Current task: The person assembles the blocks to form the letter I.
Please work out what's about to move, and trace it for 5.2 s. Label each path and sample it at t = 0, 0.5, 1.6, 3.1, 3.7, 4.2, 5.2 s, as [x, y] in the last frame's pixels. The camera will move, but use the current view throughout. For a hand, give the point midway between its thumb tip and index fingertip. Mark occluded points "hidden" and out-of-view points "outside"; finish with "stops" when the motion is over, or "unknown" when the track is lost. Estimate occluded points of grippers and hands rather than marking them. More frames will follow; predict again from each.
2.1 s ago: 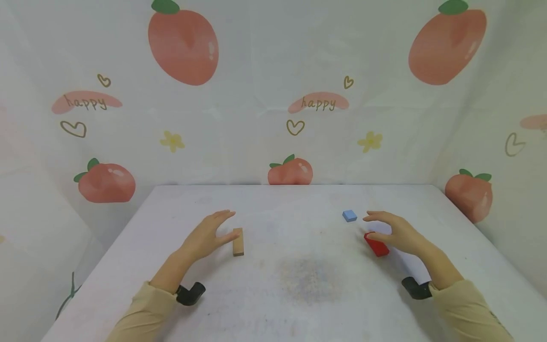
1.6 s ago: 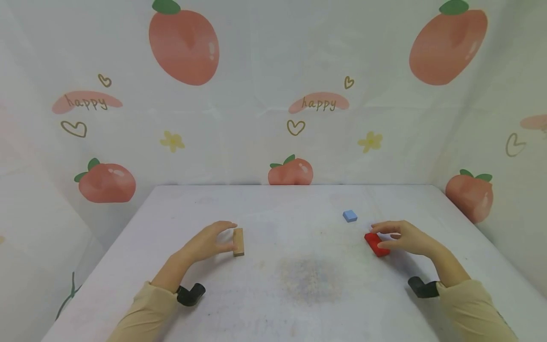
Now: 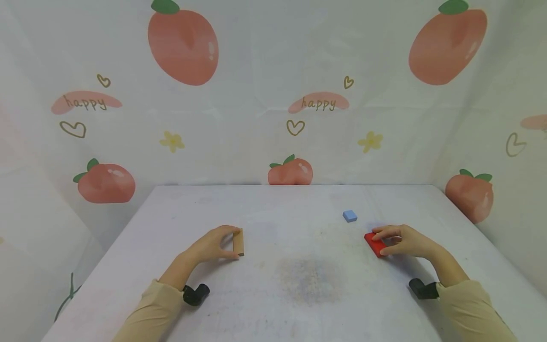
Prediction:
long natural wooden block: [238, 242] [239, 243] [244, 242] [275, 243] [283, 243] [292, 243] [305, 243]
left hand: [236, 245] [237, 246] [242, 245] [274, 246] [282, 246] [292, 246] [305, 246]

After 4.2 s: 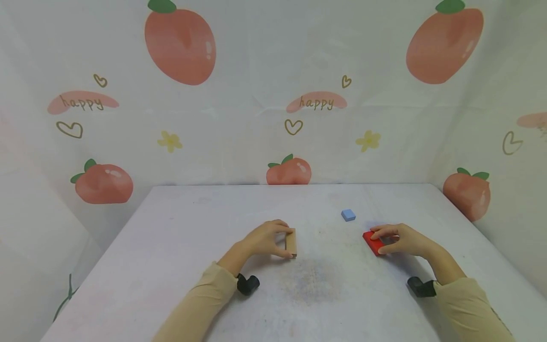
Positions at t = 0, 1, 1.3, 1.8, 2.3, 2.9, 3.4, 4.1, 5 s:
long natural wooden block: [291, 242] [304, 243] stops
left hand: [291, 246] [304, 246] stops

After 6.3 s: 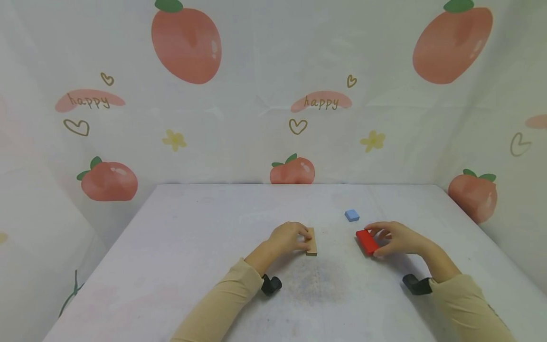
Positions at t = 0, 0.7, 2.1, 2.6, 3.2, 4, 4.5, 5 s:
red rectangular block: [367, 242] [354, 243] [335, 256] [331, 261] [327, 266] [323, 268] [320, 269] [317, 269]
right hand: [368, 244] [355, 246] [336, 259] [331, 263] [328, 267] [323, 271] [321, 273] [318, 272]

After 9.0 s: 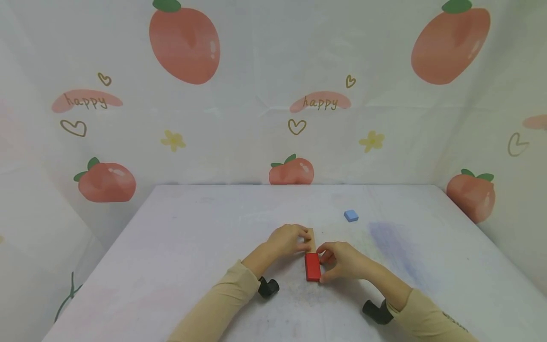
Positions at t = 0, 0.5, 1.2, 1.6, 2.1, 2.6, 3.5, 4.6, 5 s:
left hand: [308, 246] [313, 257] stops
right hand: [317, 270] [323, 265] [334, 257] [339, 248] [353, 228] [360, 220] [358, 217] stops

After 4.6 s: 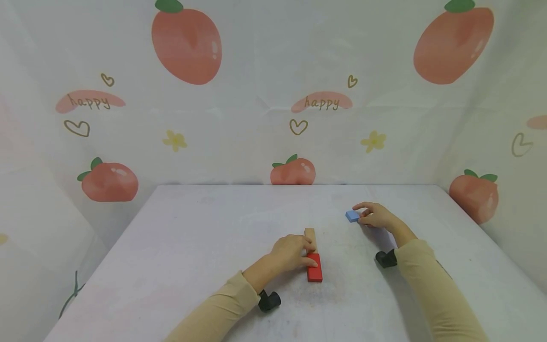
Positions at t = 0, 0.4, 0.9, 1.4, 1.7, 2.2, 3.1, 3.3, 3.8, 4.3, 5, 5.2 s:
small light blue block: [352, 216] [353, 216] [353, 217] [351, 216] [348, 216] [343, 216] [336, 218] [334, 218] [331, 218] [328, 219] [324, 221] [323, 221]
right hand: [356, 217] [355, 218] [356, 219] [354, 218] [351, 218] [346, 217] [339, 219] [337, 219] [333, 220] [331, 220] [326, 222] [325, 223]

